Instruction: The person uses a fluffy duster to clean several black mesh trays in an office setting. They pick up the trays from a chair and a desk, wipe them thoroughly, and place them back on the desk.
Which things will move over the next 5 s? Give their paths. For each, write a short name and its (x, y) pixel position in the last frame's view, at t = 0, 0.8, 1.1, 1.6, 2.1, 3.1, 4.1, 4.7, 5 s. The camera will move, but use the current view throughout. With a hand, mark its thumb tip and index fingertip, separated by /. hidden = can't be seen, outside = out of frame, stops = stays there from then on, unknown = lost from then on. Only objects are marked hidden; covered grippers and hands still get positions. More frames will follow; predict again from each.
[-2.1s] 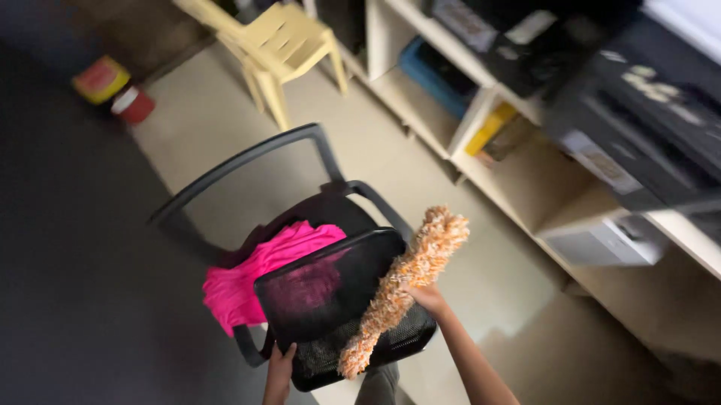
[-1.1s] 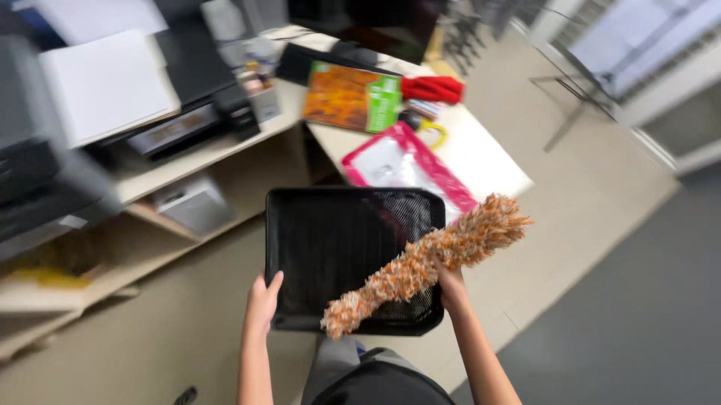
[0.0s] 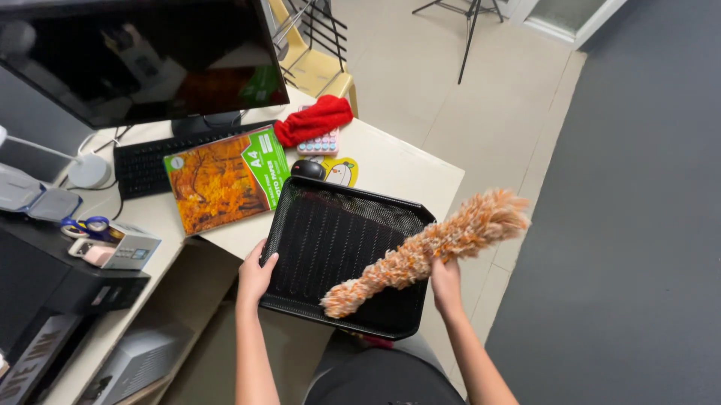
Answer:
orange and white fluffy duster: (426, 252) (334, 268) (361, 276) (346, 334) outside outside outside (282, 404) outside
black mesh tray: (347, 259) (348, 258) (353, 257) (333, 294) outside outside outside outside outside
left hand: (275, 254)/(265, 239) (334, 315)/(320, 326) (339, 314)/(331, 329) (306, 352)/(296, 344) outside outside outside outside outside
right hand: (433, 250)/(435, 242) (366, 273)/(338, 242) (405, 274)/(380, 252) (416, 329)/(393, 315) outside outside outside (341, 401)/(323, 395) outside

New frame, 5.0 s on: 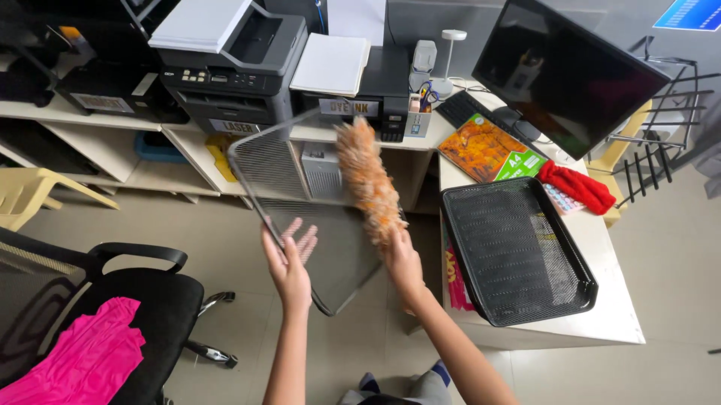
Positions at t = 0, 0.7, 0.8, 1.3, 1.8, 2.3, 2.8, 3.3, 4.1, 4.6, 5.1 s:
orange and white fluffy duster: (374, 191) (307, 264) (317, 283) (395, 187) (364, 200) (344, 327) (328, 278) (340, 266) (346, 239) (368, 230) (330, 244)
black mesh tray: (313, 208) (315, 210) (299, 201) (326, 261) (325, 259) (324, 280) (329, 256) (334, 269) (304, 277) (319, 268) (330, 279)
left hand: (288, 238)/(268, 218) (278, 253)/(262, 238) (270, 251)/(244, 237) (254, 290)/(255, 267) (250, 282)/(262, 266) (247, 277)/(262, 255) (293, 295)/(298, 285) (280, 299)/(296, 284) (258, 317)/(278, 299) (275, 294)/(291, 276) (293, 278)/(306, 267)
right hand: (386, 247)/(390, 228) (358, 320)/(349, 289) (368, 334)/(361, 307) (407, 224)/(415, 202) (390, 275)/(397, 234) (391, 320)/(374, 309) (374, 305)/(363, 287) (386, 299)/(375, 278) (382, 280)/(375, 264) (390, 274)/(392, 256) (369, 290)/(365, 265)

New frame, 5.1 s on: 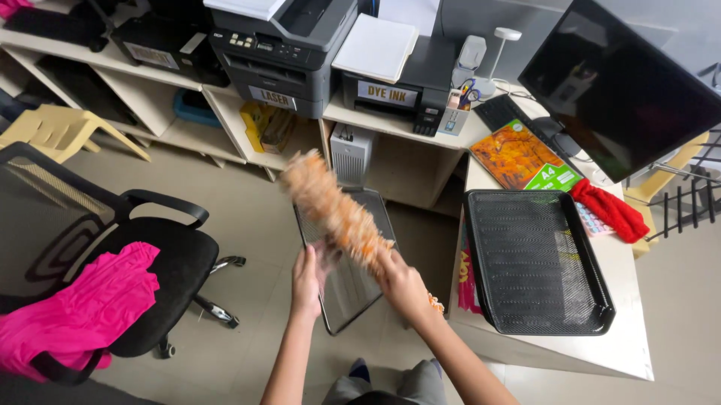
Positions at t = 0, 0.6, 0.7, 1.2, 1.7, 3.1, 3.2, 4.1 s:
orange and white fluffy duster: (349, 223) (327, 249) (321, 270) (376, 223) (435, 185) outside outside (640, 375)
black mesh tray: (344, 256) (307, 209) (306, 210) (310, 231) (341, 226) (686, 312) (663, 309) (567, 293)
left hand: (309, 249)/(323, 241) (271, 232)/(269, 214) (257, 239)/(268, 214) (246, 260)/(261, 243) (273, 257)/(293, 244) (720, 372)/outside (697, 366)/(715, 360) (641, 326)/(642, 294)
right hand: (380, 274)/(381, 249) (364, 293)/(365, 273) (361, 305)/(359, 282) (401, 273)/(396, 256) (447, 237)/(456, 219) outside outside (623, 365)/(638, 371)

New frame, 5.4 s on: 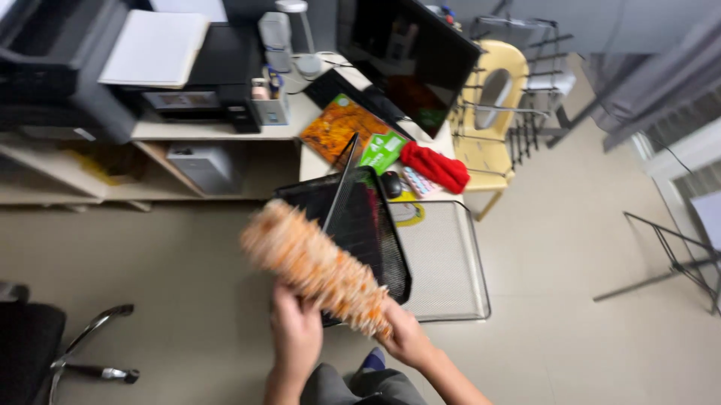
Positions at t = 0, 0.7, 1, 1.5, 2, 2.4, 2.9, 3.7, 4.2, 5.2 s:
orange and white fluffy duster: (327, 276) (103, 273) (60, 342) (55, 235) (90, 245) (120, 231) (110, 219) (101, 365) (113, 225) (111, 195)
black mesh tray: (327, 231) (112, 292) (80, 309) (74, 308) (64, 305) (57, 298) (74, 271) (54, 269) (43, 289) (64, 313)
left hand: (311, 293)/(289, 267) (25, 388)/(5, 369) outside outside outside outside outside/(2, 369) outside/(4, 369) outside outside/(50, 403)
right hand: (375, 323)/(372, 294) (187, 298)/(174, 280) (161, 352)/(136, 335) (112, 281)/(104, 263) (126, 286)/(127, 262) (147, 277)/(143, 257) (156, 262)/(159, 233) (176, 372)/(153, 353) (145, 260)/(146, 235) (122, 287)/(123, 242)

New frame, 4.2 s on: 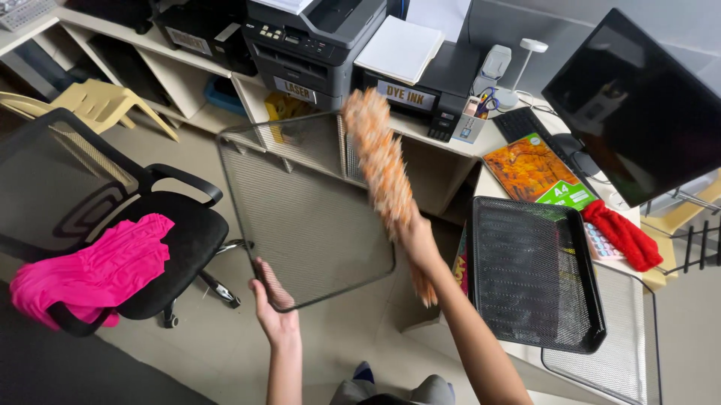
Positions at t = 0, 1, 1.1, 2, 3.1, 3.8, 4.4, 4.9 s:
orange and white fluffy duster: (385, 180) (404, 157) (385, 154) (352, 298) (440, 215) (439, 257) (433, 231) (458, 209)
black mesh tray: (306, 208) (313, 233) (316, 234) (294, 207) (339, 215) (427, 245) (435, 285) (390, 262)
left hand: (252, 282)/(256, 263) (260, 300)/(262, 298) (273, 289)/(276, 278) (256, 254)/(258, 231) (319, 284)/(301, 245) (367, 287)/(354, 246) (388, 298)/(368, 263) (338, 294)/(315, 262)
right hand: (397, 217)/(403, 198) (381, 232)/(384, 196) (372, 234)/(375, 198) (396, 314)/(385, 289) (453, 262)/(446, 246) (485, 257)/(466, 236) (468, 253)/(464, 232) (475, 236)/(475, 226)

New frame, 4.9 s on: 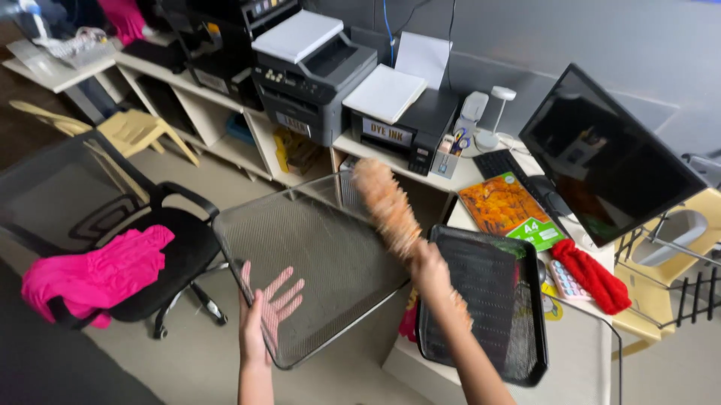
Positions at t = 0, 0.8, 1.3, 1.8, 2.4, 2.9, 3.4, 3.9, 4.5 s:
orange and white fluffy duster: (402, 231) (500, 267) outside outside outside outside (488, 337) (476, 336) (465, 288)
black mesh tray: (315, 268) (383, 297) (567, 365) (597, 402) (557, 360) (572, 356) stops
black mesh tray: hidden hidden hidden hidden hidden (480, 294) (470, 296) (459, 295) (391, 240)
left hand: (256, 288)/(249, 262) (306, 275)/(324, 251) (487, 302)/(511, 317) (488, 349)/(501, 362) (470, 346)/(482, 358) (472, 345)/(475, 340) (421, 318)/(413, 294) (412, 309)/(405, 305) (358, 277)/(363, 266)
right hand: (417, 258)/(417, 248) (483, 303)/(485, 291) outside outside outside outside (488, 393)/(512, 370) (480, 397)/(502, 372) (471, 339)/(476, 315)

